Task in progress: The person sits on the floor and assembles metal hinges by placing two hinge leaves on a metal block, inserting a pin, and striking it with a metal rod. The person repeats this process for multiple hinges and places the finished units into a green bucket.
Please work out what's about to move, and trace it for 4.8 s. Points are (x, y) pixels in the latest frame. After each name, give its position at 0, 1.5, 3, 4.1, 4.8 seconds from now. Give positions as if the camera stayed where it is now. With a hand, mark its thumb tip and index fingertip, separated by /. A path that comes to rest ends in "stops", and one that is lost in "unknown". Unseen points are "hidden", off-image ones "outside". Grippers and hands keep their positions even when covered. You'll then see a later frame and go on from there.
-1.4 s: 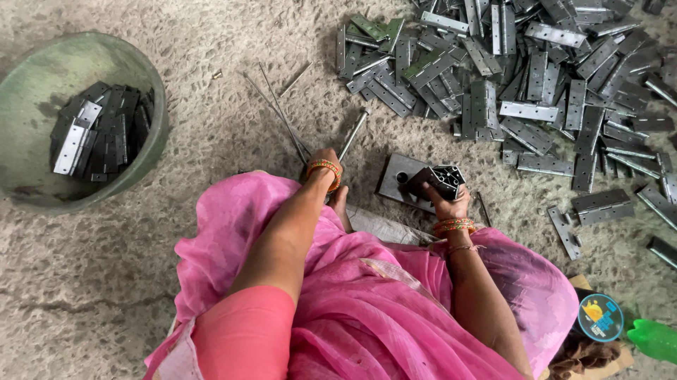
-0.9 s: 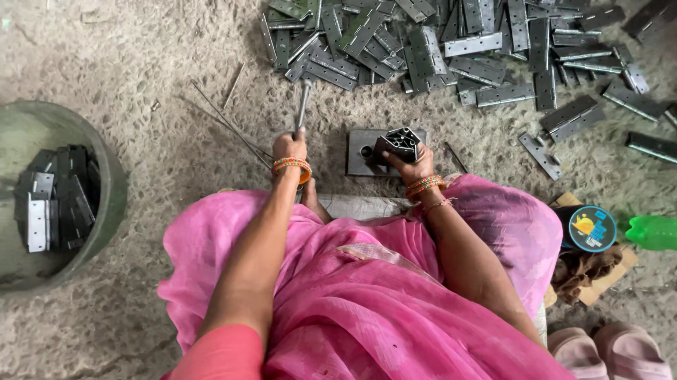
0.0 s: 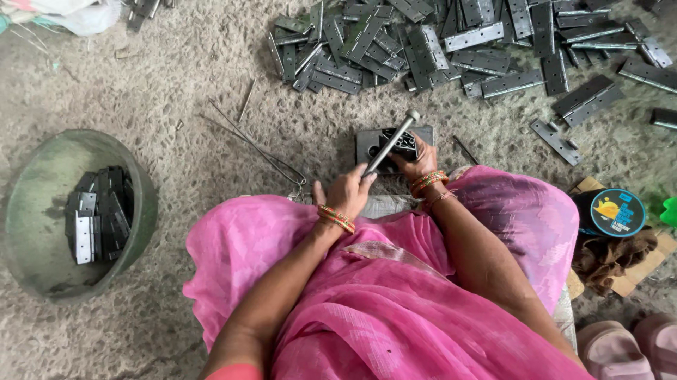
long metal bolt-like rod: (389, 146) (382, 149) (377, 151) (399, 150) (397, 163)
left hand: (374, 173)/(368, 165) (371, 175)/(364, 167) (363, 178)/(356, 173) (380, 177)/(373, 174) (379, 186)/(374, 179)

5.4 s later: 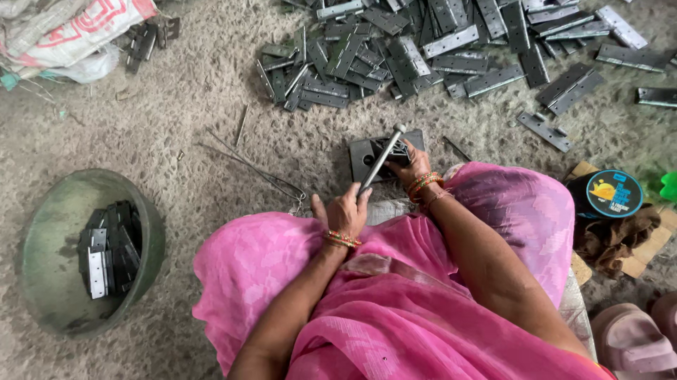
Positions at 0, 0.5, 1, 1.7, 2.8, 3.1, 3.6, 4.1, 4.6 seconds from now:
long metal bolt-like rod: (381, 161) (367, 156) (380, 147) (306, 151) stops
stack of dark metal hinges: (392, 153) (392, 151) (395, 150) (392, 147) (387, 143) (375, 154) (324, 170) (98, 247) (81, 271)
left hand: (369, 187)/(364, 185) (360, 183)/(353, 182) (371, 177)/(364, 176) (341, 169)/(331, 160) (400, 156)/(376, 148) (392, 163)/(375, 159) (345, 160)/(345, 163) (123, 226)/(131, 227) (238, 151)/(232, 146)
right hand: (385, 164)/(395, 142) (386, 163)/(393, 144) (385, 161)/(391, 146) (390, 154)/(404, 140) (394, 144)/(401, 150) (408, 131)/(404, 147) (420, 119)/(403, 132) (414, 122)/(402, 130) (511, 115)/(503, 109)

